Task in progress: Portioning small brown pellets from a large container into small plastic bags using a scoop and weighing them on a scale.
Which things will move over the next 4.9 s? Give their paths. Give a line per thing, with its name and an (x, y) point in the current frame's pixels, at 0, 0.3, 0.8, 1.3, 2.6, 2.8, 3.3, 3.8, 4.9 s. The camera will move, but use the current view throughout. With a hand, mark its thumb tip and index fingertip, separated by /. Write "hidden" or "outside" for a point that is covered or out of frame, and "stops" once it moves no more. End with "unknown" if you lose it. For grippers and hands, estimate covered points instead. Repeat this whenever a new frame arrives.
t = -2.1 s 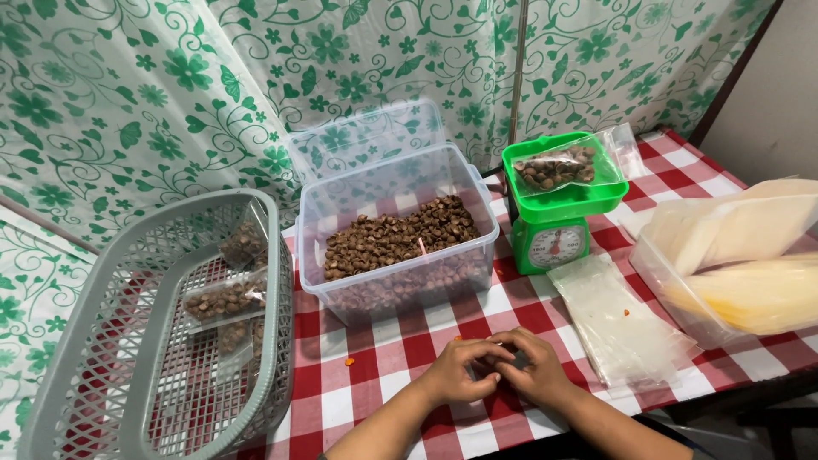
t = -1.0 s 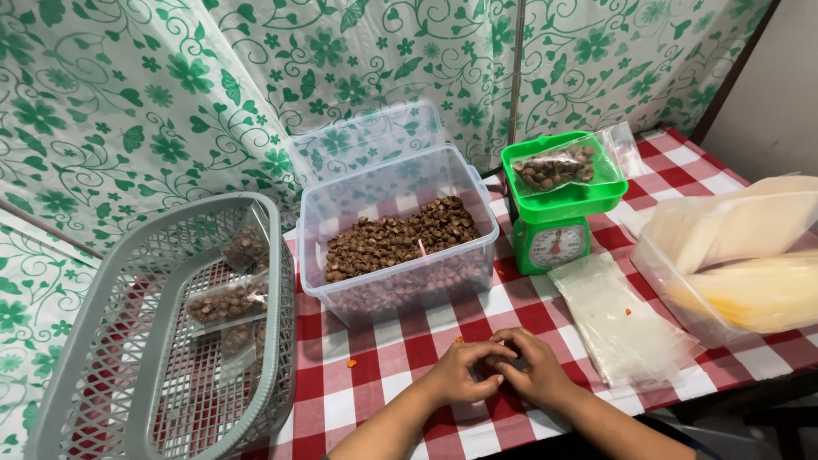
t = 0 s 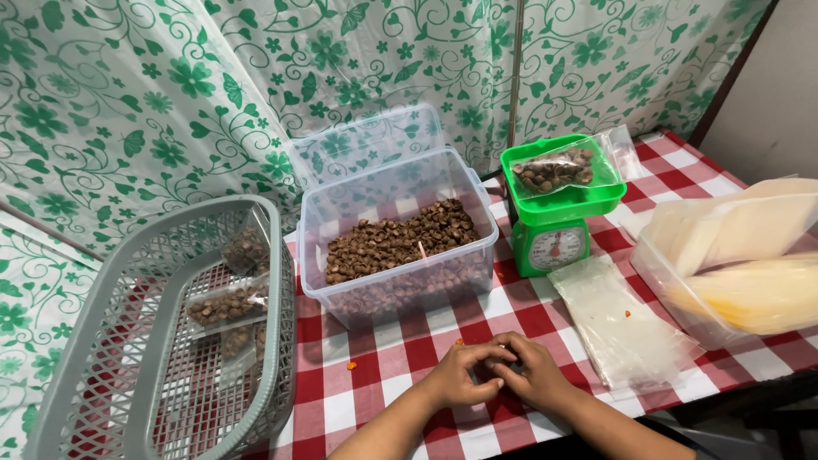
small clear bag of brown pellets: (562, 169) (562, 169) (562, 169) (562, 169) (562, 169) (562, 169) (563, 174) (566, 169) (485, 395)
left hand: (498, 381)/(514, 360) (498, 379)/(512, 358) (501, 381)/(514, 360) (500, 380)/(513, 359) (500, 381)/(514, 357) (494, 362)/(499, 343) (466, 368)/(463, 364) (462, 368)/(457, 363) (462, 382)/(462, 374)
right hand: (492, 364)/(492, 350) (495, 361)/(491, 344) (493, 362)/(495, 343) (493, 361)/(493, 343) (496, 365)/(498, 338) (526, 336)/(529, 313) (619, 150)/(634, 151) (608, 155)/(627, 135) (485, 381)/(473, 354)

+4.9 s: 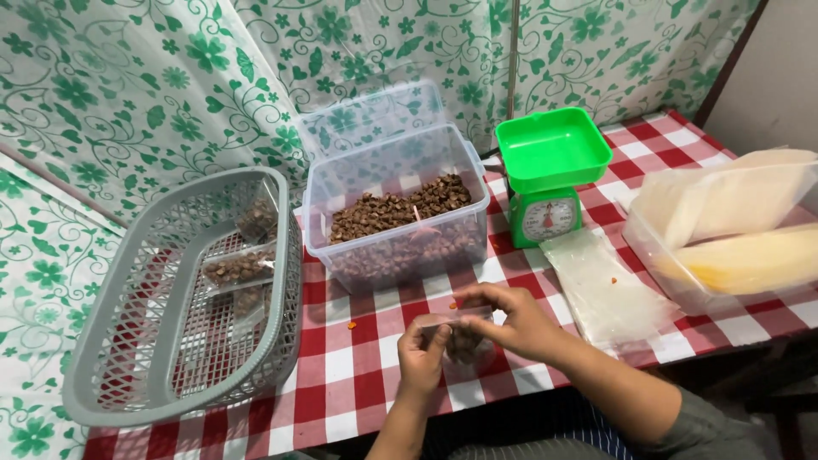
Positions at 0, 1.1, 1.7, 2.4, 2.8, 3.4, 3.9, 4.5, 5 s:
small clear bag of brown pellets: (465, 339) (465, 346) (466, 346) (465, 345) (467, 343) (467, 341) (468, 341) (475, 341) (344, 301)
left hand: (445, 328)/(446, 322) (451, 329)/(453, 330) (451, 329)/(454, 330) (453, 328)/(453, 328) (451, 331)/(449, 328) (436, 331)/(447, 330) (438, 333)/(442, 332) (432, 334)/(437, 330) (244, 391)/(230, 385)
right hand: (463, 323)/(454, 300) (466, 333)/(467, 307) (466, 333)/(467, 309) (466, 331)/(468, 307) (470, 328)/(472, 299) (480, 325)/(482, 296) (488, 321)/(483, 301) (489, 326)/(478, 302) (305, 273)/(311, 284)

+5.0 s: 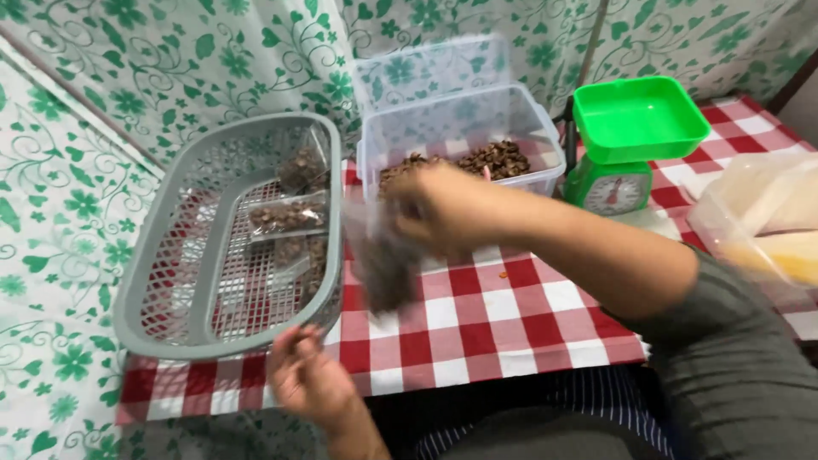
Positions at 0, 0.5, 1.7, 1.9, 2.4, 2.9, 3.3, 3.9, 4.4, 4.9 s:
small clear bag of brown pellets: (385, 266) (250, 259) stops
empty clear plastic bag: hidden hidden (649, 258) (649, 255) (654, 252) (665, 247) (553, 289) (534, 299) (543, 305) (544, 304)
left hand: (305, 342)/(292, 335) (323, 349)/(313, 344) (515, 310)/(513, 299) (510, 310)/(508, 300) (503, 312)/(501, 301) (499, 315)/(498, 302) (579, 348)/(559, 310) (583, 347)/(548, 274) (594, 352)/(547, 274) (593, 352)/(545, 271)
right hand: (393, 226)/(397, 239) (439, 330)/(405, 278) (632, 294)/(636, 277) (630, 289)/(633, 286) (659, 287)/(650, 278) (701, 276)/(688, 253) (569, 296)/(561, 282) (566, 296)/(537, 268) (560, 322)/(530, 280) (568, 322)/(529, 280)

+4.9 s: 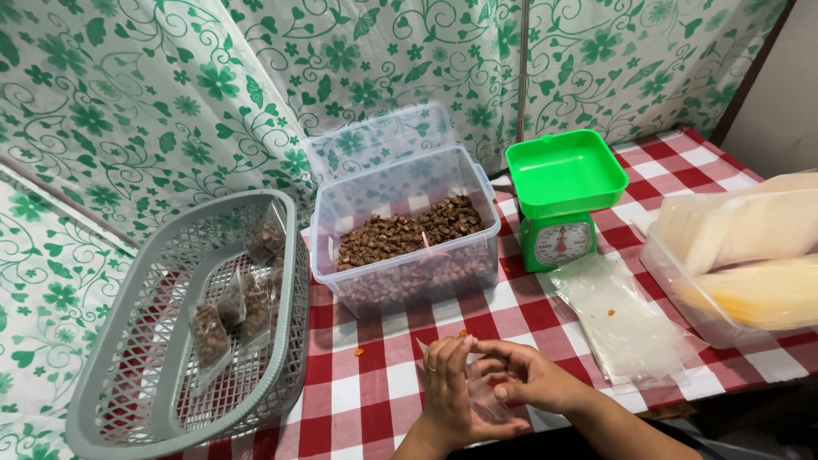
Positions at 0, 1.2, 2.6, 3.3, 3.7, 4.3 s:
empty clear plastic bag: (473, 377) (467, 375) (468, 358) (468, 353) (461, 343) (461, 341)
left hand: (525, 427)/(469, 343) (514, 393)/(479, 362) (505, 372)/(483, 336) (477, 363)/(457, 328) (447, 352)/(432, 322) (436, 356)/(407, 319)
right hand: (498, 395)/(467, 347) (494, 372)/(486, 366) (501, 364)/(477, 364) (475, 374)/(466, 338) (481, 365)/(470, 326) (489, 362)/(477, 321)

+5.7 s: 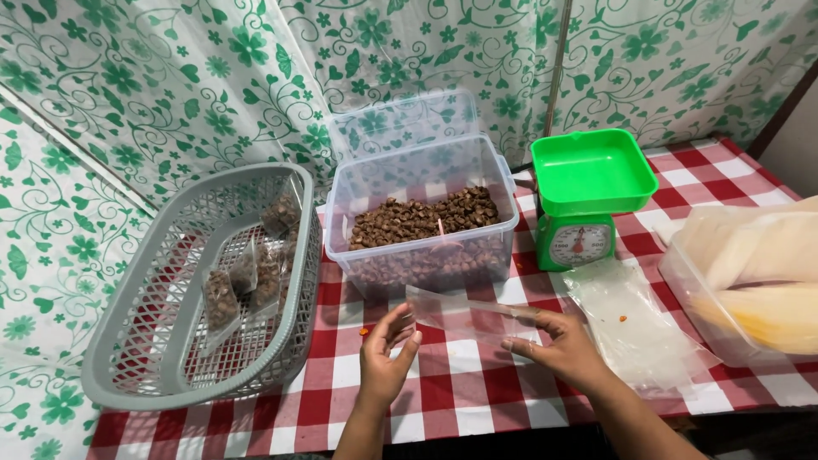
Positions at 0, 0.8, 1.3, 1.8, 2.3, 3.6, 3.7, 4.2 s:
empty clear plastic bag: (470, 321) (461, 331) (462, 332) (465, 331) (467, 334) (457, 346) (458, 345) (472, 346)
left hand: (418, 335)/(405, 305) (403, 323)/(399, 324) (403, 323)/(399, 321) (405, 324)/(397, 333) (398, 327)/(401, 319) (391, 340)/(391, 349) (392, 340)/(390, 348) (409, 357)/(409, 342)
right hand: (506, 345)/(506, 318) (496, 355)/(492, 326) (500, 354)/(499, 330) (498, 354)/(490, 317) (498, 359)/(491, 321) (494, 365)/(481, 329) (494, 363)/(483, 331) (521, 362)/(504, 332)

